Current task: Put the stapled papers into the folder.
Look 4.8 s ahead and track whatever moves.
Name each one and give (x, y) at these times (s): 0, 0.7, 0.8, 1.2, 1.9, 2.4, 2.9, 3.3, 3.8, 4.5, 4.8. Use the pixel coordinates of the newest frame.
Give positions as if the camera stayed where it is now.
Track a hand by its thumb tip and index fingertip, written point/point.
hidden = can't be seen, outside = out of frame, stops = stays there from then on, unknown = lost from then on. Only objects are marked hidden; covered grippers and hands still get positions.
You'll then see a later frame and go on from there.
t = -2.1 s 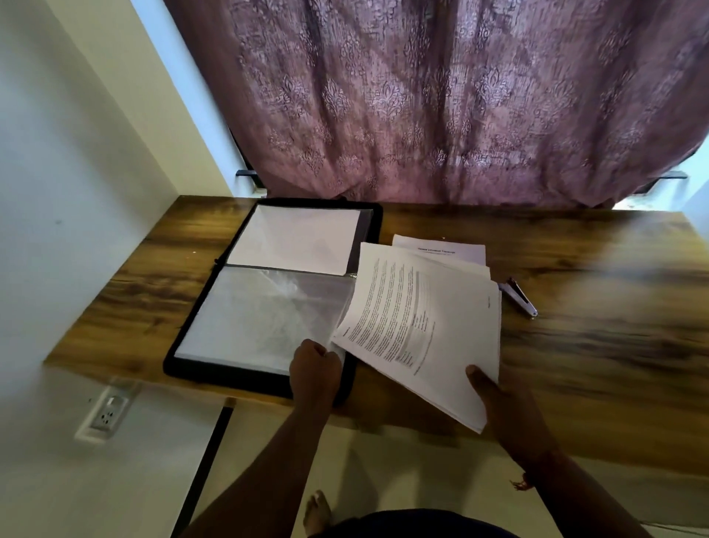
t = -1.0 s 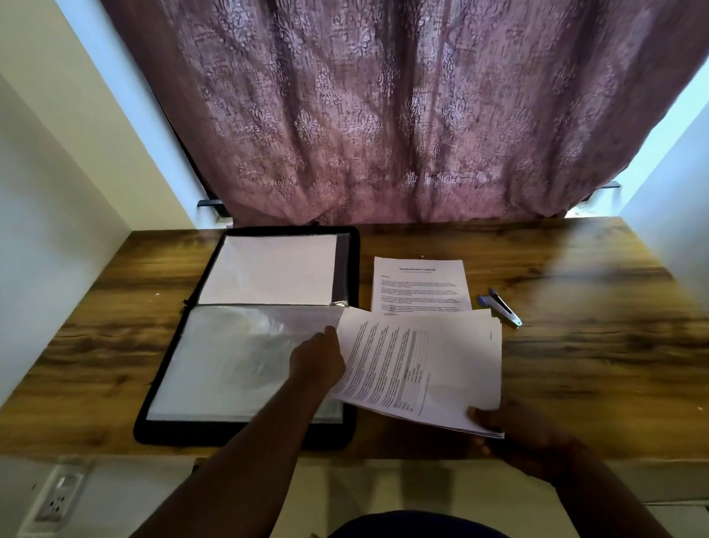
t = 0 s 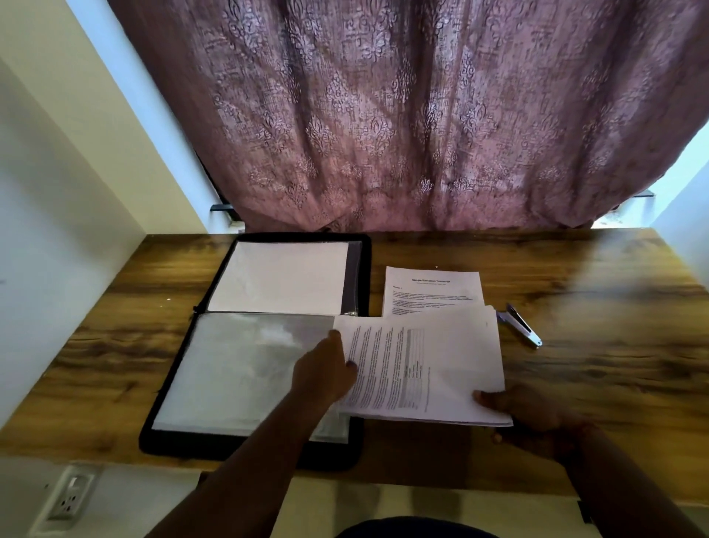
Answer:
stapled printed papers: (427, 366) (370, 376) (370, 374) (303, 372) (246, 366) (251, 367) (240, 338) (256, 262) (284, 277) (278, 278) (278, 278)
left hand: (353, 357)/(340, 342) (342, 403)/(335, 390) (343, 400)/(336, 389) (345, 402)/(340, 394) (329, 417)/(329, 382) (204, 429)/(206, 404) (161, 371)/(164, 357) (183, 243)/(182, 243) (246, 293)/(242, 279) (299, 365)/(300, 337) (311, 359)/(316, 323)
right hand: (474, 396)/(468, 398) (435, 383)/(434, 374) (441, 380)/(441, 375) (374, 368)/(377, 372) (334, 373)/(329, 375) (324, 434)/(321, 379) (309, 357)/(316, 347) (322, 226)/(332, 229) (324, 292)/(334, 274) (326, 345)/(344, 319) (374, 349)/(397, 326)

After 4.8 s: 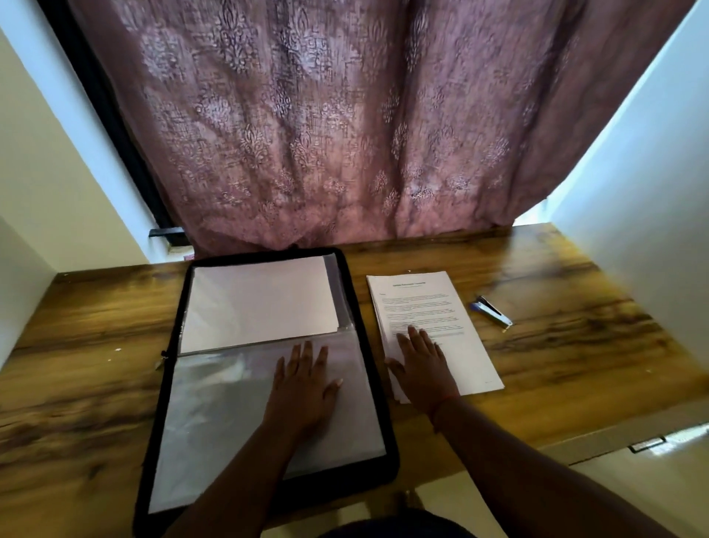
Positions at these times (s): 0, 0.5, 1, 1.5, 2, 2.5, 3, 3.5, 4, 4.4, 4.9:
stapled printed papers with title: (432, 327) (432, 327) (438, 339) (451, 346) (448, 350) (399, 300) (424, 292) (435, 309) (446, 321) (458, 371) (468, 406)
left hand: (338, 379)/(324, 342) (397, 342)/(385, 332) (406, 353)/(386, 343) (410, 360)/(396, 354) (404, 350)/(397, 344) (360, 319)/(359, 306) (366, 385)/(342, 379) (368, 400)/(352, 388) (345, 417)/(344, 416) (330, 397)/(323, 399) (349, 410)/(334, 404)
right hand: (389, 356)/(401, 330) (467, 331)/(477, 320) (475, 324)/(472, 312) (486, 334)/(485, 329) (476, 332)/(470, 322) (470, 305)/(450, 300) (469, 309)/(462, 295) (480, 320)/(471, 308) (487, 330)/(480, 317) (510, 377)/(502, 365) (522, 406)/(514, 397)

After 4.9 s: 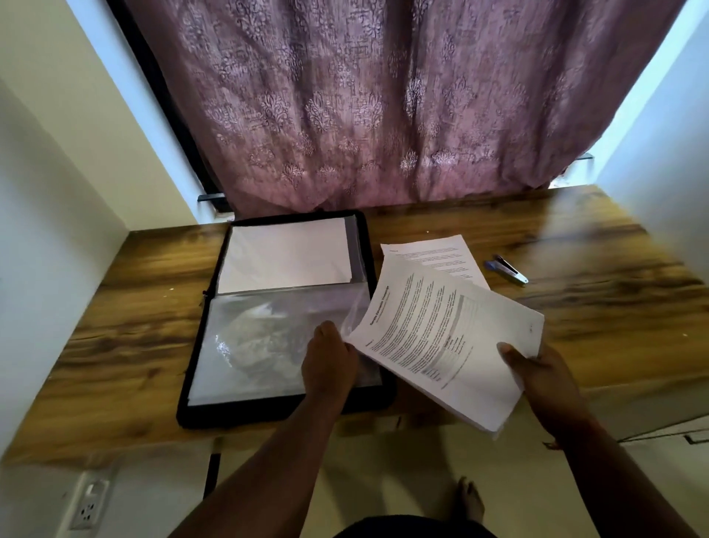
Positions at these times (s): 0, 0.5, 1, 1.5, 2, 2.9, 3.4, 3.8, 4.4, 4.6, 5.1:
stapled printed papers with title: (449, 337) (448, 320) (436, 327) (441, 317) (440, 303) (396, 322) (347, 331) (326, 333) (277, 336) (274, 336) (263, 298)
left hand: (348, 342)/(336, 336) (362, 349)/(354, 342) (379, 360)/(368, 341) (355, 314)/(344, 304) (354, 292)/(345, 290) (379, 352)/(367, 347) (377, 358)/(368, 365) (371, 358)/(362, 371) (332, 387)/(331, 368) (292, 395)/(286, 371) (194, 327)/(199, 326)
right hand: (502, 341)/(497, 333) (502, 323)/(496, 314) (489, 340)/(477, 329) (491, 332)/(474, 324) (496, 319)/(477, 317) (432, 289)/(425, 286) (403, 310)/(399, 302) (398, 330)/(398, 325) (354, 361)/(359, 330) (358, 368)/(346, 351) (356, 280)/(351, 282)

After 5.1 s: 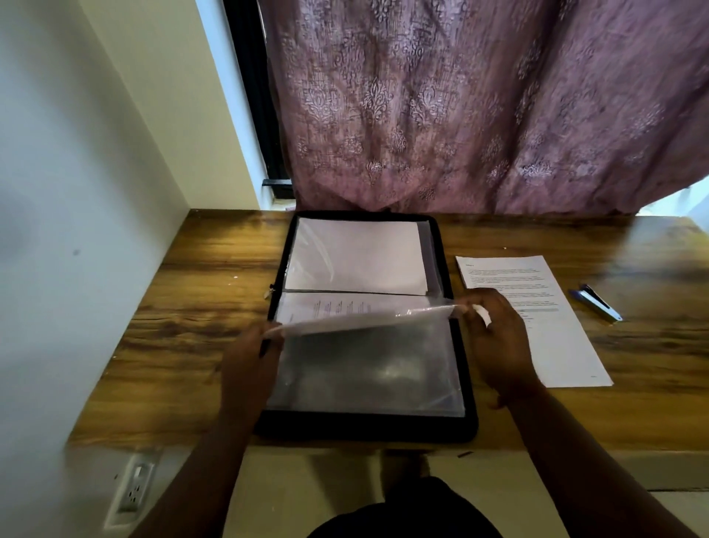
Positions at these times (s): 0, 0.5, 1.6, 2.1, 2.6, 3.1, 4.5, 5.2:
stapled printed papers with title: (360, 311) (364, 247) (356, 256) stops
stapled printed papers: (535, 316) (535, 316) (535, 316) (535, 316) (535, 316) (531, 317) (543, 334) (564, 352)
left hand: (279, 331)/(282, 329) (289, 222)/(280, 214) (363, 288)/(353, 262) (430, 321)/(419, 289) (493, 322)/(483, 305) (495, 321)/(488, 304) (448, 372)/(436, 371) (434, 365)/(426, 368)
right hand: (464, 304)/(458, 305) (451, 209)/(448, 209) (402, 276)/(414, 256) (469, 309)/(482, 286) (554, 327)/(565, 312) (568, 318)/(568, 312) (581, 383)/(582, 373) (620, 389)/(621, 380)

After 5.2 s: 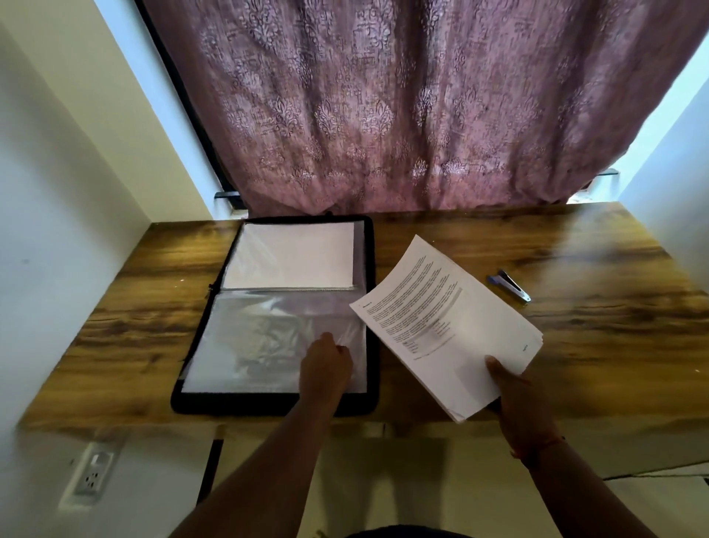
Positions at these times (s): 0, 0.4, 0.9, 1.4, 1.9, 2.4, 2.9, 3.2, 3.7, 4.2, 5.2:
stapled printed papers: (446, 327) (461, 344) (471, 339) (459, 346) (443, 351) (444, 343) (439, 337) (438, 334) (410, 331) (347, 337) (268, 333)
left hand: (338, 347)/(333, 350) (340, 341)/(336, 348) (354, 356)/(346, 352) (361, 359)/(344, 348) (356, 358)/(347, 346) (354, 336)/(350, 320) (346, 300)/(337, 294) (357, 296)/(351, 295) (366, 352)/(359, 344) (361, 362)/(358, 361) (269, 376)/(278, 355)
right hand: (490, 357)/(494, 349) (518, 368)/(504, 350) (520, 355)/(521, 349) (507, 351)/(501, 348) (490, 350)/(487, 347) (486, 338)/(481, 331) (482, 341)/(477, 335) (479, 333)/(474, 329) (455, 303)/(452, 303) (412, 328)/(410, 319) (334, 353)/(338, 326)

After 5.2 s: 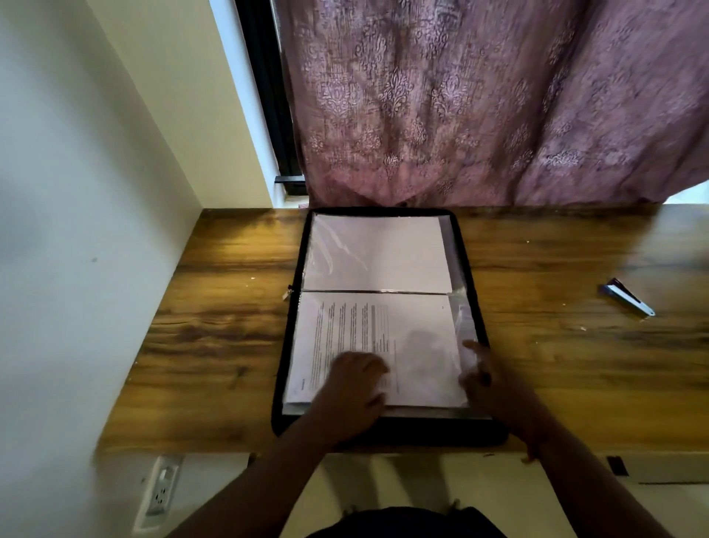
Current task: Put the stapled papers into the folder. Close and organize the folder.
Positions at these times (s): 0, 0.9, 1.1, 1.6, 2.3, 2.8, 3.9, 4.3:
black zip folder with clear sleeves: (382, 314) (382, 314) (382, 314) (385, 300) (385, 283) (389, 326) (413, 326) (413, 328)
stapled printed papers: (377, 348) (379, 250) (381, 241) (379, 257) (379, 237) hidden hidden hidden
left hand: (385, 398)/(388, 373) (302, 222)/(296, 216) (310, 214)/(300, 206) (322, 247)/(312, 249) (296, 256)/(289, 243) (277, 337)/(296, 320) (350, 331)/(308, 323) (356, 334)/(312, 330)
right hand: (460, 375)/(460, 343) (470, 216)/(465, 220) (463, 202)/(459, 198) (446, 235)/(457, 242) (473, 239)/(479, 223) (506, 338)/(471, 310) (474, 318)/(475, 297) (475, 318)/(477, 299)

